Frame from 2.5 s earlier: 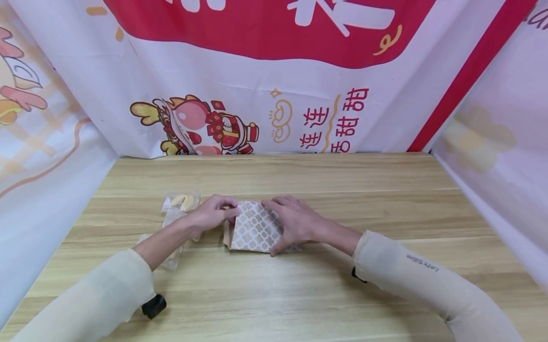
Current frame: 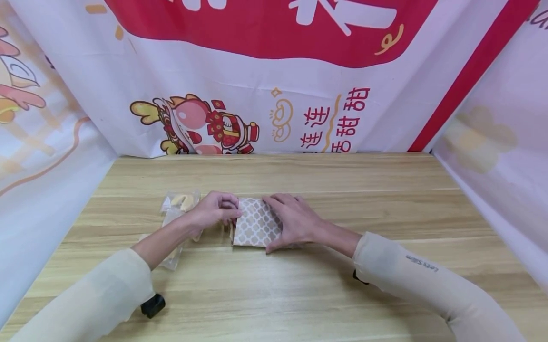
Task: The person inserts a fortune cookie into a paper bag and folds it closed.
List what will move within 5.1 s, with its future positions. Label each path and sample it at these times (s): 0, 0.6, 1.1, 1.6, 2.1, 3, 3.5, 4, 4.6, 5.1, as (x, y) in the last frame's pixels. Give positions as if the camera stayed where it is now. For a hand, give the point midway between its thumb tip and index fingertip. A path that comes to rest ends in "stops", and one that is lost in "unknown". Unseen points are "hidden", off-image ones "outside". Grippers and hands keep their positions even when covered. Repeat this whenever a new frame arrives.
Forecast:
wrapped fortune cookie: (181, 202) (181, 202) (181, 202) (181, 202) (181, 202) (181, 202) (181, 202) (188, 200) (191, 200) (193, 200)
left hand: (238, 213) (237, 211) (237, 224) (233, 209) (233, 227) (213, 208) (194, 201) (189, 199) (194, 194) (194, 195)

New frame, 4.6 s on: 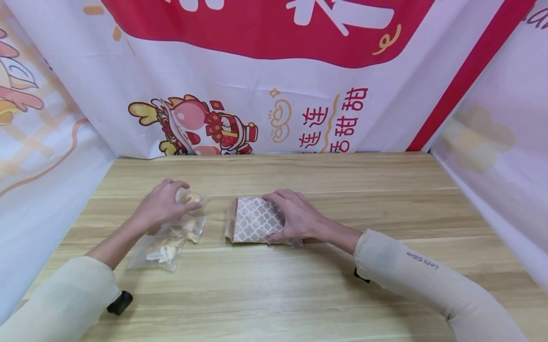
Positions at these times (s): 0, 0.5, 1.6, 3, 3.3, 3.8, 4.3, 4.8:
wrapped fortune cookie: (190, 200) (192, 201) (194, 202) (223, 210) (226, 216) (227, 218) (230, 218) (232, 221)
left hand: (193, 195) (192, 196) (193, 200) (221, 210) (225, 215) (226, 218) (230, 219) (225, 218)

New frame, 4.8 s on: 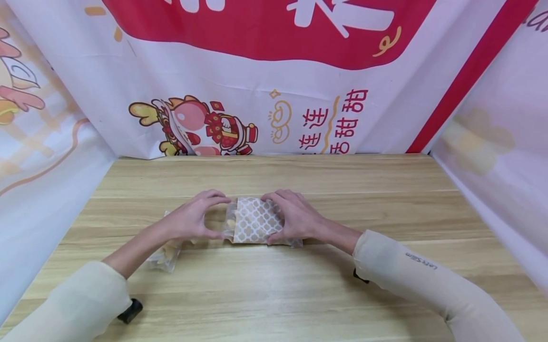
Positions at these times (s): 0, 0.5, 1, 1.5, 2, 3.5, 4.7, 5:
wrapped fortune cookie: (170, 217) (170, 217) (170, 217) (170, 217) (170, 217) (192, 223) (197, 220) (198, 219)
left hand: (225, 218) (231, 217) (231, 217) (233, 217) (207, 210) (199, 219) (196, 213) (194, 219)

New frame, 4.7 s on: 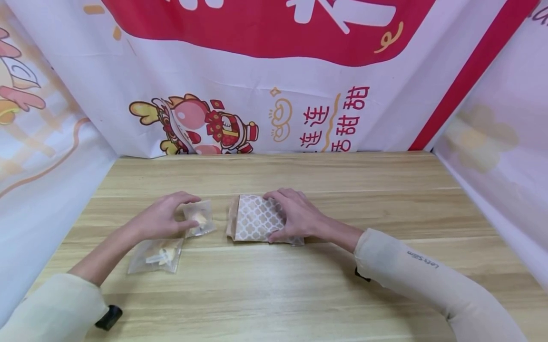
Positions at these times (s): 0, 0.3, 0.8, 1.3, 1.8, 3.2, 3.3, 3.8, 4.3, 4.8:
wrapped fortune cookie: (198, 219) (199, 218) (199, 219) (201, 218) (208, 213) (222, 213) (223, 214) (226, 219) (229, 217) (233, 217)
left hand: (196, 212) (194, 218) (195, 221) (194, 217) (200, 214) (214, 214) (215, 214) (219, 219) (227, 218) (232, 215)

